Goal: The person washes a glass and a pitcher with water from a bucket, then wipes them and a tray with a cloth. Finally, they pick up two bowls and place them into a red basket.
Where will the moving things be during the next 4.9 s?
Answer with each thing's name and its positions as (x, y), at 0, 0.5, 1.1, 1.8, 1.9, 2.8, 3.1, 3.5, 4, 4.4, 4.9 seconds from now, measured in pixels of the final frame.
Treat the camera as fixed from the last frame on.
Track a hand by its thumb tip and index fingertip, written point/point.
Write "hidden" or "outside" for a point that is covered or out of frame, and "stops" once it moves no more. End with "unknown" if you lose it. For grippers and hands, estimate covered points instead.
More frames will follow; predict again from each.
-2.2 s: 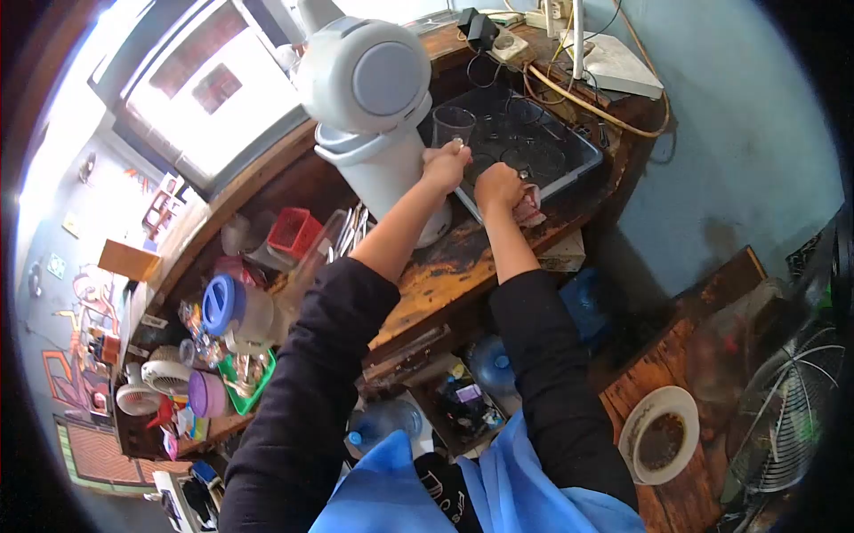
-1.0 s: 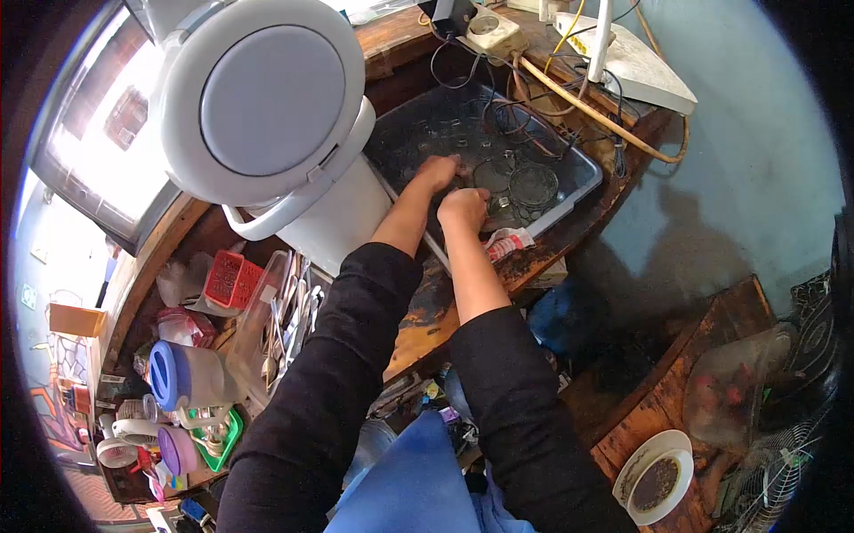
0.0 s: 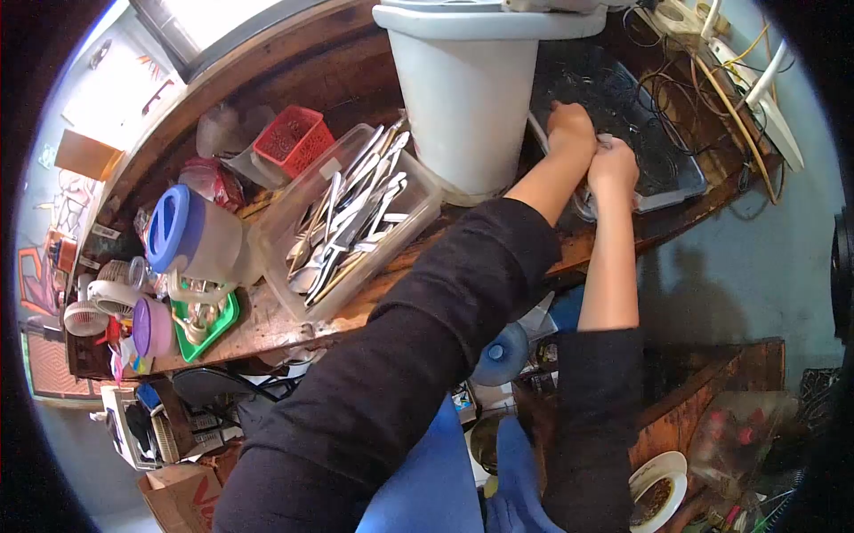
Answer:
red and white striped cloth: (604, 144) (589, 270) (509, 381) (309, 463) (297, 465) (224, 455) (210, 435) (190, 384) stops
left hand: (582, 123)/(574, 123) (576, 119)/(572, 121) (487, 397)/(499, 362) (310, 482)/(315, 474) (295, 486)/(301, 479) (200, 468)/(199, 458) (184, 443)/(183, 435) (165, 379)/(165, 374) (180, 381)/(175, 371) (182, 396)/(168, 384) (201, 450)/(196, 435)
right hand: (597, 145)/(604, 144) (603, 288)/(614, 266) (506, 403)/(506, 387) (314, 482)/(301, 466) (308, 485)/(303, 472) (243, 454)/(240, 450) (214, 417)/(215, 416) (191, 368)/(195, 360) (198, 381)/(192, 363) (196, 390)/(187, 372) (222, 455)/(221, 439)

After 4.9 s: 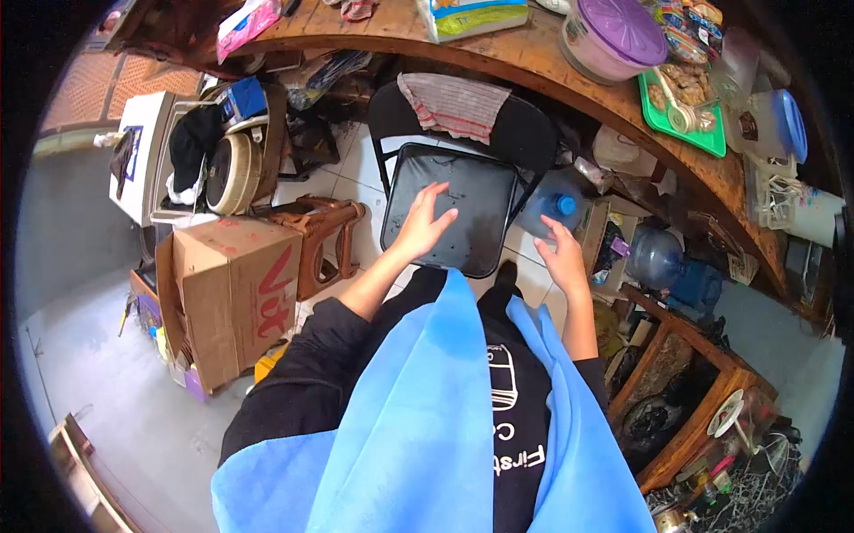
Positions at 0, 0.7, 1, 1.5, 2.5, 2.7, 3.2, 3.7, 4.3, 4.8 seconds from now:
cream plastic bowl: hidden (257, 402) (257, 402) (257, 402) (262, 395) (259, 402) (258, 424) (245, 448) (216, 434) (218, 330)
cream plastic bowl: hidden hidden hidden hidden hidden hidden (267, 385) (223, 396) (209, 407) (304, 309)
left hand: (454, 214)/(444, 184) (365, 418)/(338, 416) (346, 469)/(337, 470) (285, 460)/(283, 459) (270, 407)/(270, 407) (268, 413)/(269, 414) (265, 431)/(266, 430) (256, 458)/(253, 455) (222, 457)/(218, 439) (216, 375)/(223, 346)
right hand: (536, 241)/(545, 217) (428, 377)/(410, 363) (373, 429)/(360, 421) (288, 447)/(282, 445) (256, 376)/(257, 371) (259, 379)/(257, 374) (266, 381)/(265, 376) (229, 399)/(225, 390) (221, 421)/(220, 403) (333, 337)/(335, 312)

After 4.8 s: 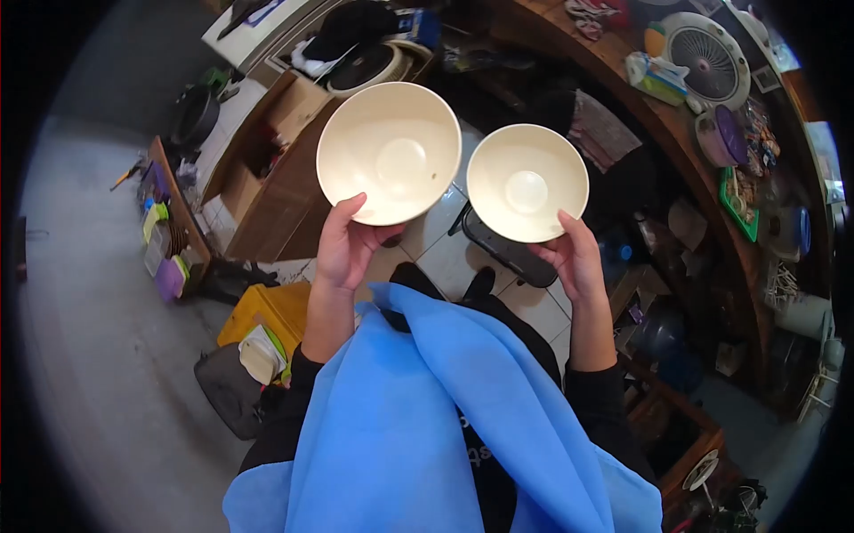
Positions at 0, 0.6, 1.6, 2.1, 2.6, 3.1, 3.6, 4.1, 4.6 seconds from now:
cream plastic bowl: (390, 153) outside hidden hidden hidden hidden hidden hidden hidden
cream plastic bowl: (527, 183) outside hidden hidden hidden hidden hidden hidden hidden
left hand: (357, 195)/(376, 176) outside unknown
right hand: (564, 213)/(548, 203) (615, 3)/(593, 7) unknown

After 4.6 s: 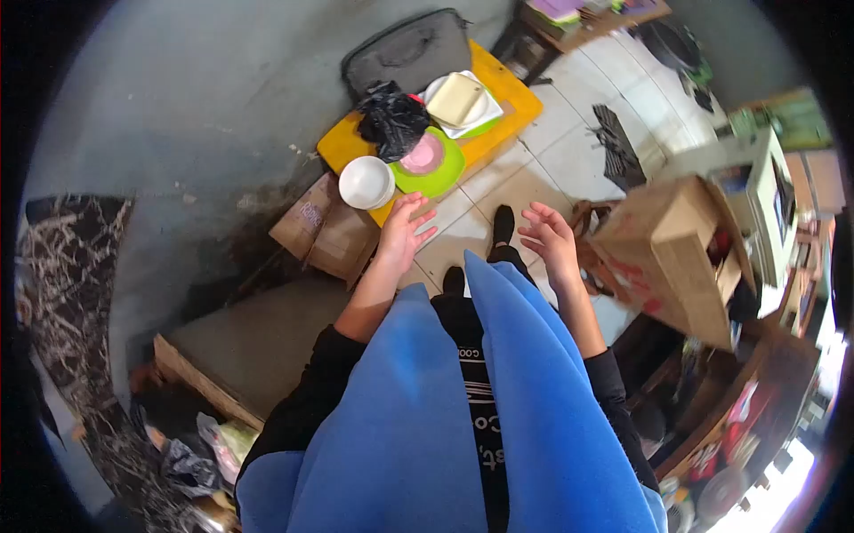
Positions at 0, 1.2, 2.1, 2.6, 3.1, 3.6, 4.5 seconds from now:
white ceramic bowl: (366, 183) (370, 192) (343, 238) (324, 227) (392, 168) (607, 263) (696, 411)
white ceramic bowl: hidden (367, 173) (368, 183) (372, 173) (487, 171) (661, 348) (670, 474)
left hand: (416, 201)/(419, 194) (360, 204)/(351, 198) (347, 250)/(347, 246) (329, 245)/(326, 237) (373, 196)/(364, 165) (602, 302)/(608, 270) (698, 429)/(702, 417)
right hand: (536, 220)/(532, 205) (398, 190)/(402, 182) (385, 178)/(390, 180) (397, 178)/(397, 172) (501, 201)/(497, 191) (642, 368)/(644, 351) (654, 482)/(654, 475)

